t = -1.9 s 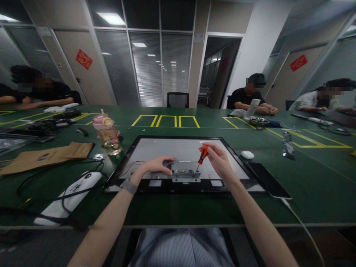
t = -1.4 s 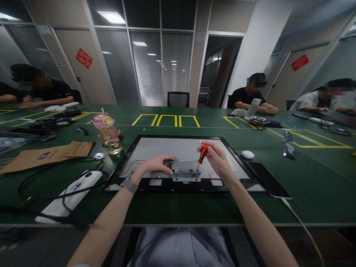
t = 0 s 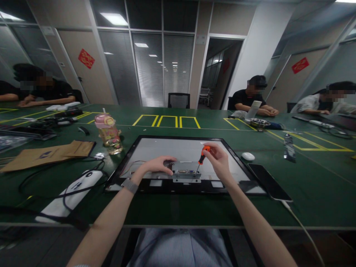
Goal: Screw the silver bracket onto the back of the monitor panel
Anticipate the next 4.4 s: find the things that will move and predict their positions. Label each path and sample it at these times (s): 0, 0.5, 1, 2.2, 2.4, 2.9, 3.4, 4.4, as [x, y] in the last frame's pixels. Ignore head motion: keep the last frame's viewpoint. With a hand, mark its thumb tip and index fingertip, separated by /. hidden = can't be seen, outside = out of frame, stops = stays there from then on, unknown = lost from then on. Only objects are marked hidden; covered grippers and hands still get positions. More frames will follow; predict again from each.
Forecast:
orange and black screwdriver: [202, 159] [201, 159] [201, 158] [203, 160] [202, 159] [201, 158] [194, 159] [188, 159]
right hand: [205, 151]/[205, 146] [209, 149]/[203, 145] [208, 150]/[203, 144] [209, 151]/[205, 151] [210, 149]/[204, 147] [205, 155]/[201, 144] [201, 152]/[205, 146] [193, 158]/[190, 150]

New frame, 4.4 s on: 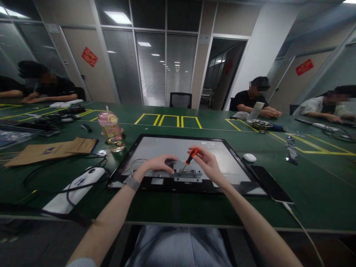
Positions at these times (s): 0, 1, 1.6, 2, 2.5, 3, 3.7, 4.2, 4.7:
right hand: [194, 157]/[192, 149] [196, 154]/[190, 152] [200, 151]/[194, 146] [196, 155]/[192, 150] [197, 154]/[192, 149] [200, 151]/[193, 146] [196, 152]/[190, 147] [192, 154]/[190, 147] [195, 151]/[190, 145]

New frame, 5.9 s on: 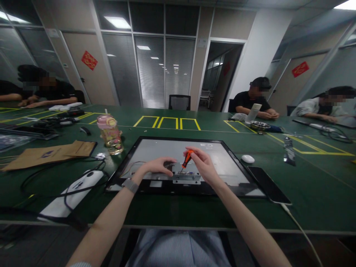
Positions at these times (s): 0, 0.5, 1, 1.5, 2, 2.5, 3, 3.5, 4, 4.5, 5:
left hand: [172, 177]/[177, 163] [171, 176]/[178, 162] [171, 168]/[178, 162] [174, 175]/[178, 161] stops

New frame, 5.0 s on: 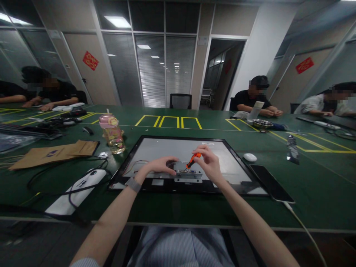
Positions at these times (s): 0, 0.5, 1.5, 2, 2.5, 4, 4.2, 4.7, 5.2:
right hand: [195, 157]/[192, 152] [197, 155]/[192, 152] [195, 155]/[194, 149] [198, 153]/[194, 146] [196, 154]/[193, 147] [200, 151]/[194, 148] [197, 154]/[192, 146] [197, 153]/[194, 145] [195, 155]/[196, 149]

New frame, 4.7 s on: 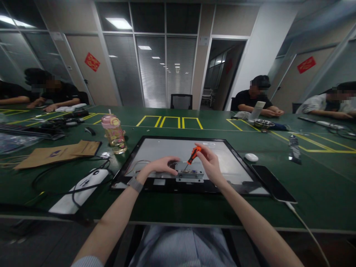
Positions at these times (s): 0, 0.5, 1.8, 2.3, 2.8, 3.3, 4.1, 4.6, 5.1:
right hand: [198, 153]/[196, 145] [197, 155]/[197, 149] [202, 151]/[196, 148] [199, 153]/[195, 146] [200, 153]/[194, 146] [198, 155]/[194, 146] [197, 155]/[195, 152] [200, 153]/[197, 151] [199, 153]/[194, 149]

